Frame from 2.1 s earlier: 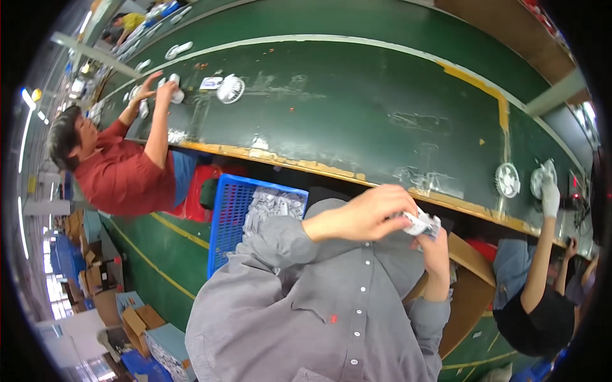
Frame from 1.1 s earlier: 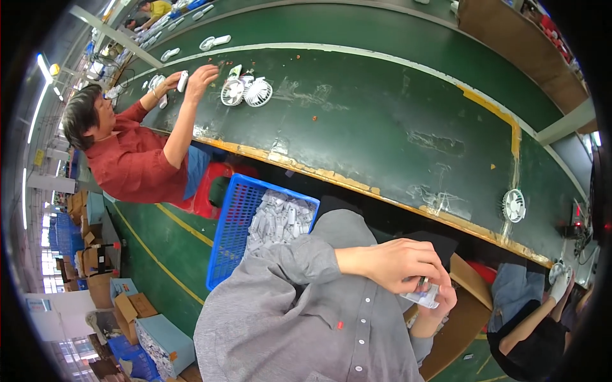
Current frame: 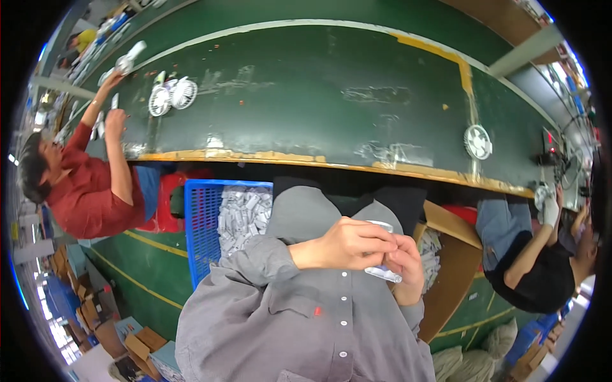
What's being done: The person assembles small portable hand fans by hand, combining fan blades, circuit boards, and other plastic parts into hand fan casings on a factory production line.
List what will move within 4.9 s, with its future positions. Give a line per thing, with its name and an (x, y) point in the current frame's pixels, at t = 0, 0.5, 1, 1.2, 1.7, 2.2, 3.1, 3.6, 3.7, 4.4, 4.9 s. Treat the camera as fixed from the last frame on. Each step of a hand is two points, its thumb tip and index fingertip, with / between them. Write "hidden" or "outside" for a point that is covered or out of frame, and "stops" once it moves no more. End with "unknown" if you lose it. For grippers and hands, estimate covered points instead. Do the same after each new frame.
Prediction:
white fan head with wired circuit board: (379, 230) (399, 239) (395, 242) (403, 251) (423, 241) (459, 219) (467, 150) (497, 144) stops
white handle casing with purple battery: (384, 273) (403, 297) (405, 304) (410, 303) (422, 300) hidden hidden hidden hidden hidden hidden
white fan head with wired circuit board: (184, 93) (184, 93) (184, 93) (184, 93) (184, 93) (184, 93) (206, 83) (250, 87) (271, 91) (333, 71) (416, 168)
white handle casing with purple battery: (171, 84) hidden hidden hidden hidden hidden hidden (225, 54) (241, 55) (400, 112) (441, 211)
white fan head with wired circuit board: (160, 100) (160, 100) (160, 100) (160, 100) (160, 100) (160, 100) (160, 100) (216, 88) (237, 86) (269, 99) (269, 99)
white handle casing with green battery: (160, 78) (160, 78) (160, 78) (160, 78) (160, 78) (160, 78) (160, 78) (214, 62) (252, 53) (285, 70) (312, 86)
left hand: (382, 248)/(393, 247) (397, 276)/(407, 275) (400, 286)/(412, 283) (399, 283)/(407, 280) (377, 227)/(387, 222) (375, 205)/(386, 192) (214, 89)/(187, 77) (258, 100)/(233, 77) (279, 106)/(256, 78) (300, 69)/(331, 59) (373, 134)/(409, 145)
right hand: (395, 257)/(380, 243) (407, 282)/(407, 287) (405, 289)/(405, 295) (404, 284)/(404, 291) (436, 292)/(431, 297) (414, 252)/(418, 237) (442, 157)/(450, 152) (432, 149)/(444, 137) (410, 155)/(421, 142) (392, 200)/(409, 182) (402, 190)/(396, 185)

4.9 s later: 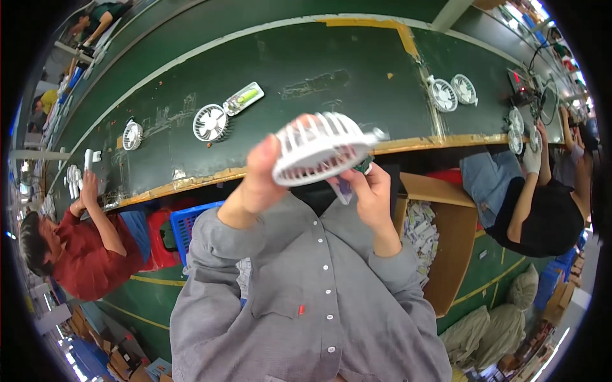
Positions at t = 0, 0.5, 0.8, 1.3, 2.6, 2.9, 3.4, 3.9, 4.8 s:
white fan head with wired circuit board: (320, 150) (371, 184) (323, 174) hidden (363, 168) (391, 143) (427, 95) (432, 93) (446, 105)
white handle casing with purple battery: (343, 189) (354, 236) (362, 231) (378, 257) hidden hidden hidden hidden hidden
white fan head with wired circuit board: (210, 122) (210, 122) (210, 122) (210, 122) (210, 122) (215, 118) (268, 131) (292, 169) (301, 180)
white handle casing with green battery: (245, 97) (245, 97) (245, 97) (245, 97) (245, 97) (244, 96) (330, 109) (316, 128) (324, 147)
left hand: (268, 132)/(330, 126) (345, 204)/(365, 192) (349, 209)/(357, 197) (363, 240)/(369, 232) (271, 124)/(262, 98) (227, 125)/(211, 100) (289, 146)/(272, 96) (276, 168)/(300, 126) (293, 181)/(310, 146)
right hand: (351, 171)/(343, 168) (359, 206)/(350, 222) (358, 209)/(349, 212) (372, 242)/(365, 248) (379, 173)/(368, 157) (413, 154)/(399, 140) (426, 110)/(425, 99) (428, 109)/(430, 102) (460, 129)/(454, 116)

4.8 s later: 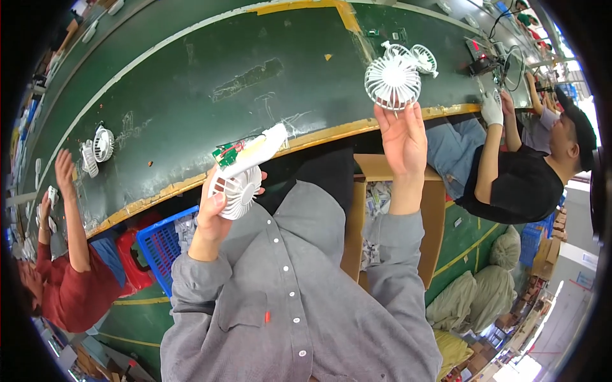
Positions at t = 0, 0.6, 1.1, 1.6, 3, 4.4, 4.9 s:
white fan head with wired circuit board: (392, 82) (368, 84) (368, 74) (368, 74) (368, 74) hidden hidden
white fan head with wired circuit board: (235, 190) (222, 195) (228, 204) (233, 188) (165, 187) (367, 71) (374, 62)
white handle casing with green battery: (258, 149) (261, 152) (298, 179) (317, 236) hidden hidden hidden
left hand: (222, 196)/(242, 150) (228, 199)/(228, 152) (260, 210)/(252, 167) (247, 206)/(255, 161) (216, 194)/(209, 187) (208, 142)/(172, 123) (170, 134)/(153, 106)
right hand: (412, 106)/(404, 93) (379, 104)/(377, 98) (296, 195)/(287, 141) (308, 235)/(302, 223) (389, 232)/(398, 230) (377, 87)/(384, 81) (287, 121)/(295, 92)

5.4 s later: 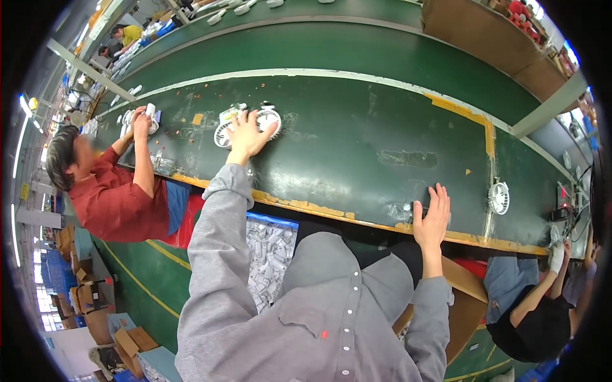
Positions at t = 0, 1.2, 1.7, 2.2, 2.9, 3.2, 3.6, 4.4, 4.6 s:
white fan head with wired circuit board: (268, 122) (443, 187) (509, 200) stops
white fan head with wired circuit board: (227, 135) (375, 161) (390, 193) (392, 220) (388, 255) (399, 267) (405, 274) (424, 292) (397, 284)
white handle casing with green battery: (229, 115) (383, 135) (400, 228) (387, 283) (397, 315) (389, 314) (391, 314) hidden hidden
left hand: (278, 127)/(256, 111) (369, 172)/(361, 137) (353, 174)/(394, 171) (362, 204)/(376, 197) (389, 291)/(399, 289) (385, 294)/(390, 292) (381, 294)/(388, 289) (389, 255)/(399, 249) (371, 225)/(378, 212)
right hand: (419, 204)/(433, 189) (432, 191)/(441, 179) (451, 201)/(462, 179) (416, 274)/(396, 259) (434, 270)/(393, 262) (414, 281)/(384, 279) (391, 301)/(387, 306) (419, 279)/(401, 265) (407, 264)/(396, 258)

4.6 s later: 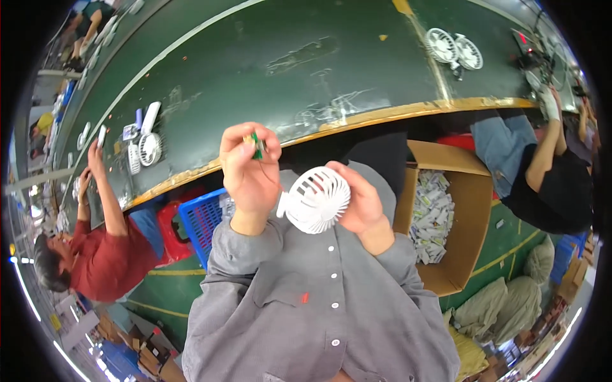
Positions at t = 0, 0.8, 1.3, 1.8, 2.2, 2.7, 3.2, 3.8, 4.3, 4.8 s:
white fan head with wired circuit board: (318, 200) (415, 53) (425, 42) stops
white fan head with wired circuit board: (149, 149) (169, 128) (250, 117) (270, 122) (276, 126) (259, 122) (255, 120) (276, 187) (299, 249) (290, 223)
white handle casing with loose purple battery: (150, 117) (160, 106) (250, 75) (307, 103) (327, 90) (336, 82) (323, 93) (337, 93) stops
white fan with open handle and purple battery: (133, 158) (140, 145) (203, 101) (246, 84) stops
left hand: (249, 147)/(250, 128) (168, 120)/(149, 118) (257, 111)/(238, 86) (270, 109)/(266, 88) (289, 124)/(287, 100) (313, 108)/(314, 92) (305, 99)/(303, 92) (306, 161)/(306, 171) (317, 233)/(318, 236) (318, 249)/(315, 251)
right hand: (347, 166)/(326, 165) (410, 62)/(413, 59) (325, 92)/(322, 71) (311, 111)/(307, 84) (324, 103)/(328, 78) (337, 90)/(341, 71) (320, 99)/(320, 87) (306, 172)/(311, 182) (334, 236)/(345, 234) (347, 251)/(340, 246)

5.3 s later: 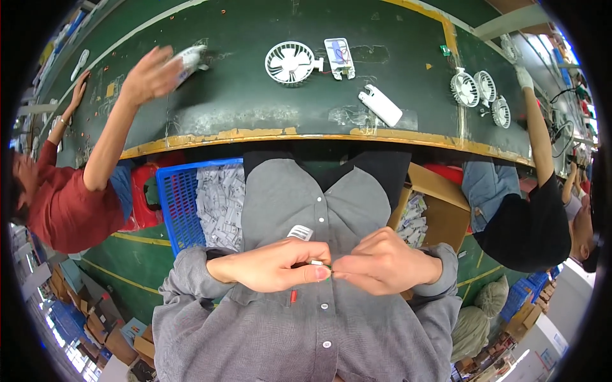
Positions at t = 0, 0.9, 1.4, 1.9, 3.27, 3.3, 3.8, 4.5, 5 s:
white fan head with wired circuit board: (299, 234) (280, 211) (299, 199) (376, 187) (306, 191) (305, 191) (305, 190) (371, 151) (461, 171)
white handle casing with loose purple battery: (382, 105) (378, 93) (449, 134) hidden hidden hidden hidden hidden hidden
white fan with open handle and purple battery: (292, 62) (292, 62) (292, 62) (292, 62) (292, 62) (292, 62) (292, 62) (292, 62) (300, 80)
left hand: (328, 275)/(319, 277) (285, 194)/(285, 202) (294, 179)/(293, 186) (347, 145)/(340, 166) (313, 168)/(310, 177) (312, 169)/(309, 177) (313, 169)/(310, 176) (374, 84)/(381, 77) (335, 93)/(337, 78)
right hand: (346, 274)/(346, 272) (372, 96)/(388, 86) (467, 127)/(441, 113) (427, 248)/(429, 249) (401, 127)/(401, 122) (401, 127)/(401, 122) (383, 137)/(384, 134) (368, 174)/(371, 149) (466, 198)/(462, 162)

